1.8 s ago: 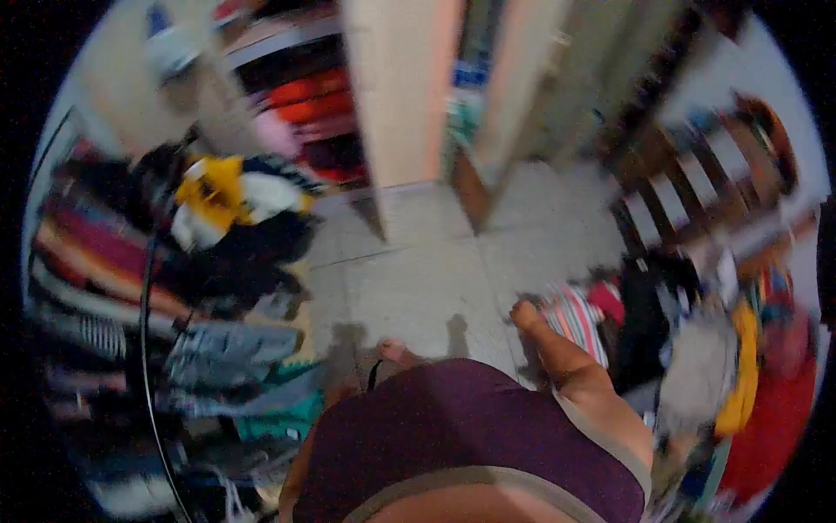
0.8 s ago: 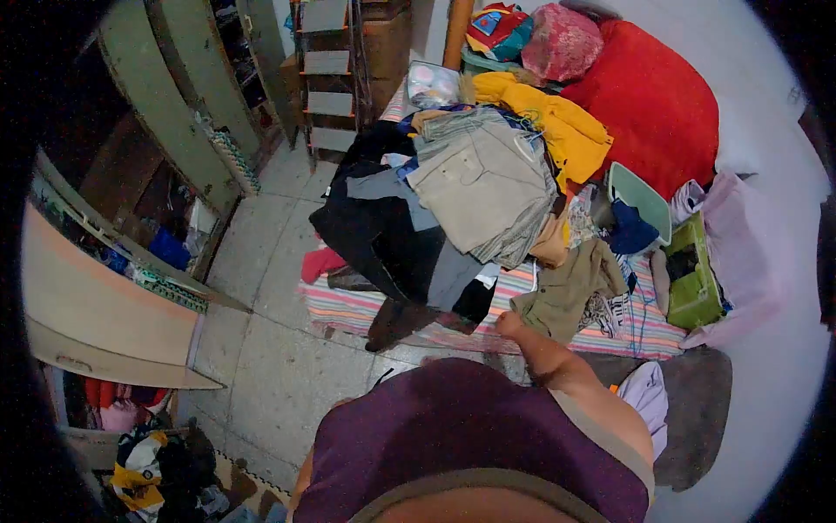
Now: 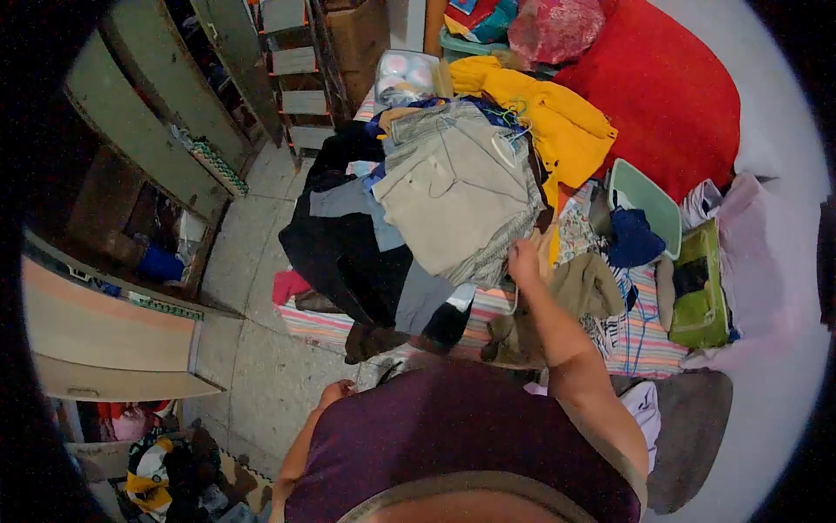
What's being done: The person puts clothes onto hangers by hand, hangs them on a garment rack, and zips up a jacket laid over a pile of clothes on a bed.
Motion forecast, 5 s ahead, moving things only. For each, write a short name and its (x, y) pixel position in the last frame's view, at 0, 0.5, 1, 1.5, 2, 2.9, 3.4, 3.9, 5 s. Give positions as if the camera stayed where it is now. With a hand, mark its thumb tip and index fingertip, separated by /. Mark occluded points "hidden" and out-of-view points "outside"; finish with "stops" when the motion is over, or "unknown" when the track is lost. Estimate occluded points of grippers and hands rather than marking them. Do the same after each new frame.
beige sleeveless top: (451, 196) (451, 196) (451, 196) (451, 196) (451, 196) (451, 196) (451, 194) (450, 175) (399, 307)
white wire hanger: (504, 150) (504, 150) (504, 150) (504, 150) (504, 150) (504, 150) (498, 145) (485, 117) (442, 244)
left hand: (356, 391)/(351, 383) (383, 361)/(377, 353) (396, 340)/(391, 333) (404, 340)/(401, 333) (405, 341)/(400, 333) (401, 356)/(395, 348) (401, 359)/(394, 353) (391, 347)/(386, 340) (330, 294)/(327, 297)
right hand: (511, 251)/(514, 243) (514, 202)/(511, 193) (527, 242)/(527, 236) (595, 293)/(598, 291) (529, 189)/(532, 184) (517, 170)/(521, 173) (507, 138)/(507, 142) (501, 77)/(498, 84) (467, 209)/(456, 207)

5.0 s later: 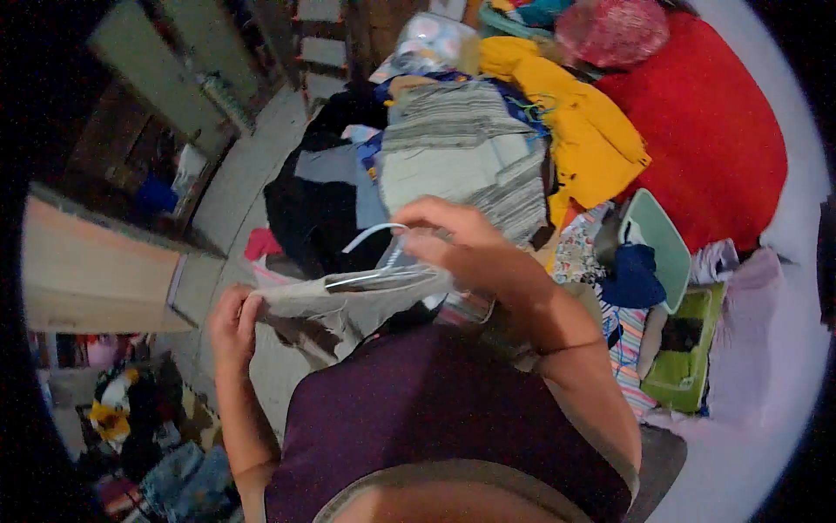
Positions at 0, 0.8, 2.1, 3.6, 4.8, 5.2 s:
beige sleeveless top: (346, 307) (363, 283) (339, 270) (358, 271) (346, 248) (340, 251)
white wire hanger: (381, 271) (361, 277) (274, 264) (305, 256) (298, 220) (285, 226)
blue wire hanger: (496, 153) (496, 153) (496, 153) (583, 179) (566, 176) (588, 189)
left hand: (256, 297)/(254, 299) (307, 304)/(303, 281) (256, 282)/(256, 277) (278, 276)/(276, 269) (266, 253)/(262, 246) (259, 254)/(257, 250)
right hand: (409, 245)/(400, 235) (426, 286)/(424, 280) (558, 231)/(563, 231) (599, 237)/(592, 241) (597, 237)/(593, 241) (603, 246)/(597, 248)

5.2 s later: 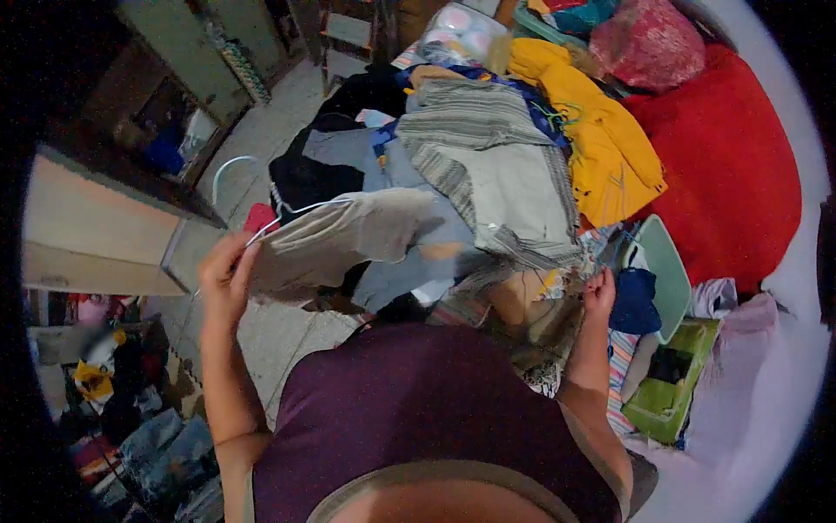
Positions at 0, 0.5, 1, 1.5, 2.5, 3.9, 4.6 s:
beige sleeveless top: (340, 242) (343, 248) (326, 277) (231, 288) (137, 364) (151, 432) (146, 437)
white wire hanger: (283, 217) (283, 227) (292, 230) (197, 234) (106, 325) (81, 352) (79, 356)
grey striped collared shirt: (490, 170) (490, 170) (479, 157) (368, 158) (162, 282) (172, 318) (202, 272)
left hand: (253, 246)/(251, 241) (254, 251)/(251, 244) (247, 261)/(245, 254) (179, 285)/(178, 277) (121, 356)/(119, 348) (160, 362)/(171, 347) (214, 302)/(211, 286)
right hand: (607, 269)/(601, 270) (576, 220)/(584, 218) (552, 143)/(554, 146) (359, 74)/(352, 83) (108, 330)/(106, 315) (72, 360)/(80, 323) (80, 365)/(78, 337)

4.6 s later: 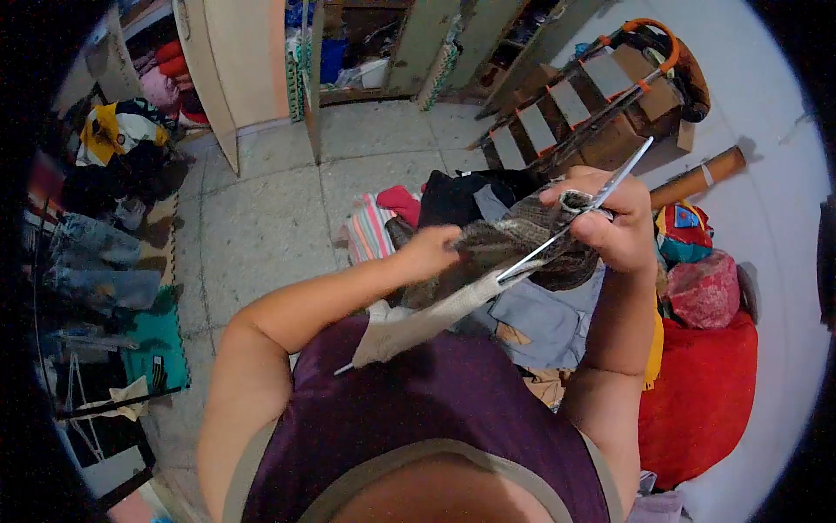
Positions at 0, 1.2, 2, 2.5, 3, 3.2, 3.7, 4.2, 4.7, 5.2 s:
beige sleeveless top: (418, 324) (486, 227) (564, 275) (570, 270) (566, 280) (561, 284) (528, 261) (537, 209) (469, 178) (397, 138)
white wire hanger: (575, 222) (609, 172) (629, 222) (625, 223) (606, 218) (606, 208) (569, 179) (571, 108) (491, 17) (402, 7)
grey striped collared shirt: (516, 246) (487, 177) (556, 244) (569, 249) (553, 255) (544, 264) (548, 239) (510, 214) (478, 187) (428, 160)
left hand: (459, 258)/(461, 244) (417, 185)/(429, 124) (534, 221)/(575, 185) (549, 199)/(551, 190) (574, 188)/(567, 175) (582, 203)/(576, 183) (536, 184)/(539, 171) (525, 108)/(542, 100) (441, 49)/(456, 24) (354, 33)/(358, 17)
right hand: (572, 227)/(555, 198) (607, 175)/(605, 188) (626, 228)/(619, 234) (623, 228)/(619, 234) (601, 221)/(598, 221) (604, 214)/(601, 212) (616, 200)/(618, 197) (593, 213)/(599, 210) (498, 228)/(513, 215) (479, 229)/(501, 214)

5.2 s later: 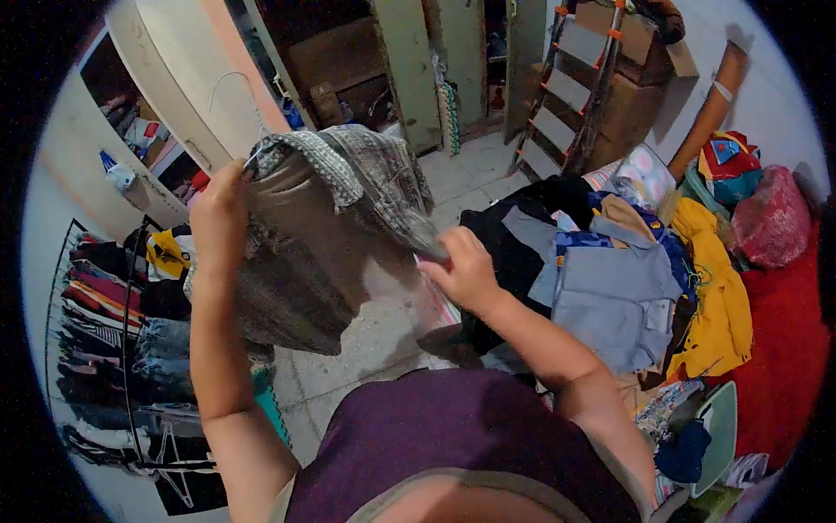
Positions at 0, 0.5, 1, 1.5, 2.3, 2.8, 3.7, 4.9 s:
beige sleeveless top: (307, 222) (332, 228) (304, 222) (271, 197) (290, 200) (291, 199) (336, 145) hidden
white wire hanger: (261, 141) (294, 161) (274, 174) (235, 133) (248, 153) (262, 132) (318, 59) (205, 236)
grey striped collared shirt: (333, 229) (328, 261) (378, 244) (374, 207) (364, 218) (350, 230) (338, 208) (228, 284)
left hand: (242, 177)/(241, 165) (275, 195)/(274, 186) (266, 194)/(264, 176) (230, 166)/(228, 147) (248, 176)/(244, 161) (249, 163)/(247, 148) (242, 230)/(238, 212) (199, 234)/(205, 233)
right hand: (427, 262)/(444, 241) (410, 192)/(404, 181) (404, 291)/(411, 303) (511, 213)/(474, 220) (506, 254)/(490, 256) (504, 233)/(501, 225) (371, 69)/(364, 64) (228, 279)/(222, 260)

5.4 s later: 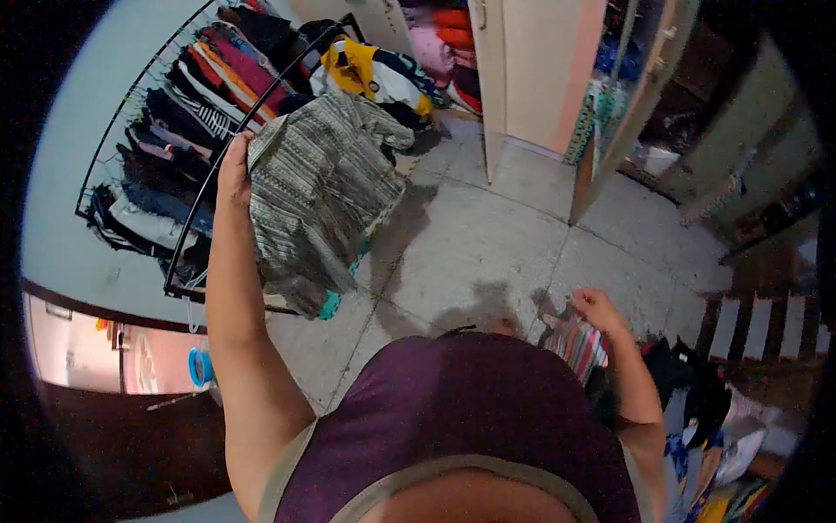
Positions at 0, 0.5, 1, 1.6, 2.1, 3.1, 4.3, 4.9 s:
white wire hanger: (248, 133) (240, 136) (343, 83) (336, 4) (320, 26) (302, 72) hidden hidden
grey striped collared shirt: (320, 196) (321, 193) (382, 155) (355, 49) (347, 67) (334, 106) hidden hidden
left hand: (241, 132)/(254, 134) (232, 140)/(242, 138) (340, 90)/(343, 83) (337, 12)/(340, 6) (327, 28)/(329, 24) (306, 72)/(303, 75) (491, 261)/(491, 260) (550, 286)/(547, 287)
right hand: (573, 301)/(574, 305) (583, 267)/(583, 274) (567, 251)/(566, 255) (517, 209)/(519, 214) (525, 239)/(533, 244) (519, 242)/(525, 245) (429, 439)/(428, 440) (486, 450)/(483, 451)

